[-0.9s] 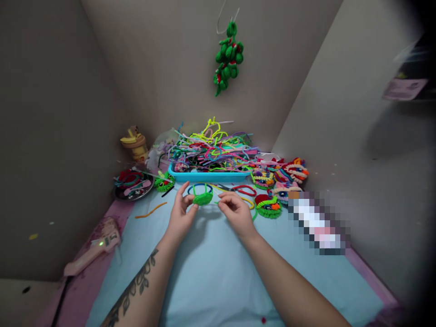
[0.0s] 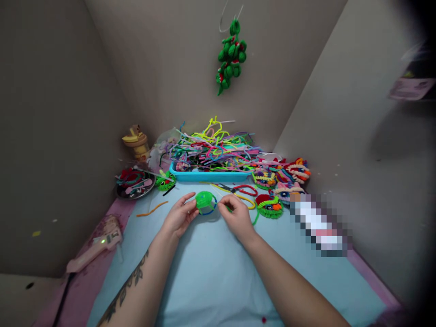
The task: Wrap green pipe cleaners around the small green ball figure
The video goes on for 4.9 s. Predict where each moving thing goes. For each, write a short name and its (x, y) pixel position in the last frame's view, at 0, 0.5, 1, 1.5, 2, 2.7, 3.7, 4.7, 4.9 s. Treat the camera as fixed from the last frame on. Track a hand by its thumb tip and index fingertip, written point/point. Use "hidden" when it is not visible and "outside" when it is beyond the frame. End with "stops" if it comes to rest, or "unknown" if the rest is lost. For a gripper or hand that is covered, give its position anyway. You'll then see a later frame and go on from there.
long green pipe cleaner: (235, 212) (234, 209) (251, 223) (253, 224) (254, 227) (249, 226) stops
left hand: (197, 202)/(195, 194) (201, 207)/(195, 192) (203, 208)/(199, 193) (201, 210)/(198, 192) (199, 204)/(197, 200) (205, 213)/(206, 217) (210, 209)/(208, 214) (209, 213)/(211, 209) (208, 214)/(211, 208)
right hand: (222, 204)/(220, 208) (220, 205)/(219, 209) (217, 208)/(214, 208) (216, 209)/(216, 211) (215, 210)/(215, 212) (212, 211)/(210, 212) (214, 207)/(212, 209) stops

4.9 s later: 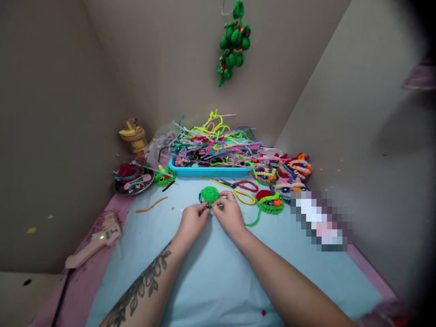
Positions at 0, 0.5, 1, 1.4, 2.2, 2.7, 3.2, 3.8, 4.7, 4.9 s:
left hand: (208, 210)/(211, 204) (212, 212)/(212, 200) (208, 205)/(210, 202) (205, 196)/(201, 185) (208, 195)/(198, 185) (208, 195)/(200, 185) (208, 196)/(197, 184) (210, 197)/(198, 184) (206, 195)/(200, 186) (204, 194)/(197, 187)
right hand: (215, 204)/(213, 207) (216, 202)/(213, 204) (217, 201)/(214, 203) (217, 200)/(214, 203) (212, 201)/(212, 197) (211, 198)/(211, 192) (213, 198)/(212, 195) (216, 196)/(213, 199) stops

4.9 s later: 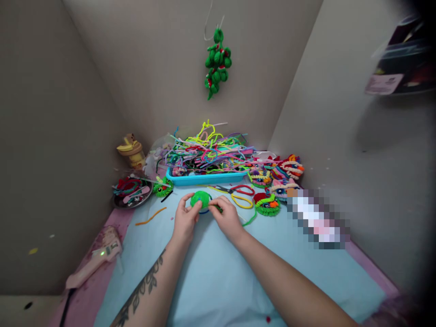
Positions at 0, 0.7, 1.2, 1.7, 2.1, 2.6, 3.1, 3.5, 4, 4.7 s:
small green ball figure with blue ring: (200, 201) (202, 201) (202, 201) (205, 206) (204, 202) (202, 201) (205, 205) (208, 206) (208, 203) (205, 203)
long green pipe cleaner: (246, 223) (244, 224) (245, 225) (247, 226) (249, 225) (248, 222) (252, 218) (253, 214) (254, 218) (243, 223)
left hand: (201, 202)/(195, 195) (202, 203)/(196, 196) (203, 209)/(196, 194) (204, 210)/(208, 202) (209, 213)/(209, 209) (206, 208)/(198, 202) (206, 210)/(203, 202) (208, 212)/(203, 204) (207, 210)/(202, 202) (205, 209)/(201, 201)

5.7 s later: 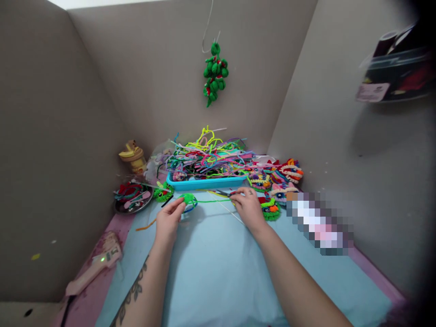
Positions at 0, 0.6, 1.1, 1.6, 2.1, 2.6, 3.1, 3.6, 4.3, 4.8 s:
small green ball figure with blue ring: (189, 203) (197, 205) (203, 208) (204, 209) (207, 210) (197, 201) (200, 203) stops
long green pipe cleaner: (219, 201) (221, 196) (225, 203) (226, 201) (229, 212) (211, 205) (196, 225) (210, 233) stops
left hand: (187, 204)/(184, 199) (195, 207)/(194, 203) (199, 210)/(197, 205) (199, 210)/(198, 205) (201, 211)/(201, 206) (193, 206)/(190, 201) (199, 208)/(197, 203) (202, 210)/(200, 205) (204, 211)/(202, 206) (206, 212)/(204, 207)
right hand: (234, 200)/(229, 199) (233, 196)/(233, 194) (230, 198)/(230, 196) (233, 197)/(233, 195) (219, 205)/(222, 203) (214, 214)/(217, 198) (199, 244)/(192, 251) (213, 210)/(211, 210) (211, 209)/(210, 207) (212, 207)/(211, 205)

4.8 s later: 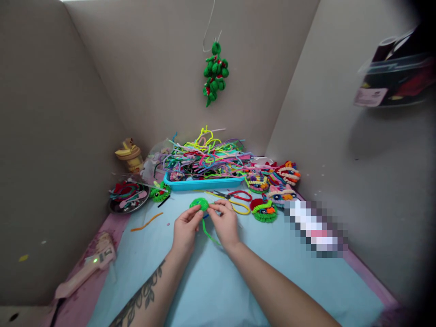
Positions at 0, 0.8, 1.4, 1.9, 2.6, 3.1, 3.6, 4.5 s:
small green ball figure with blue ring: (200, 206) (197, 204) (195, 205) (201, 206) (202, 202) (202, 202) (198, 207) (208, 204)
long green pipe cleaner: (208, 234) (214, 210) (216, 192) (227, 214) (229, 203) (224, 220) (218, 200) hidden
left hand: (203, 213)/(201, 207) (198, 210)/(194, 207) (192, 207)/(188, 206) (203, 214)/(197, 202) (199, 212)/(193, 203) (200, 213)/(191, 201) (201, 213)/(199, 205) (205, 216)/(203, 203)
right hand: (210, 208)/(208, 206) (206, 216)/(207, 205) (225, 203)/(227, 190) (207, 214)/(207, 214) (222, 203)/(222, 201) (205, 215)/(203, 211) (209, 211)/(208, 215) unknown

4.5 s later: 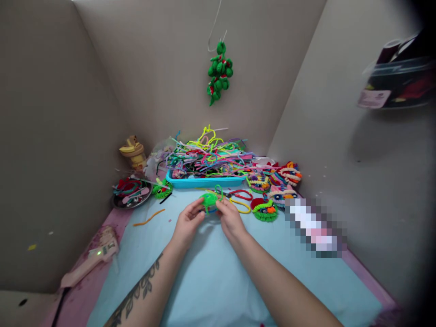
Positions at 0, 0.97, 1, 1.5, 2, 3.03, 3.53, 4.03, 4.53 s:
small green ball figure with blue ring: (209, 202) (206, 201) (206, 201) (206, 204) (206, 201) (204, 205) (206, 206) (209, 210) (214, 203)
long green pipe cleaner: hidden (218, 190) (218, 190) (217, 191) (219, 189) (216, 192) (209, 183) (209, 188) (221, 181)
left hand: (206, 213)/(204, 201) (200, 213)/(199, 207) (200, 213)/(200, 207) (204, 214)/(206, 214) (202, 208)/(195, 202) (203, 208)/(195, 203) (203, 209)/(196, 203) (204, 211)/(200, 205) (204, 215)/(204, 210)

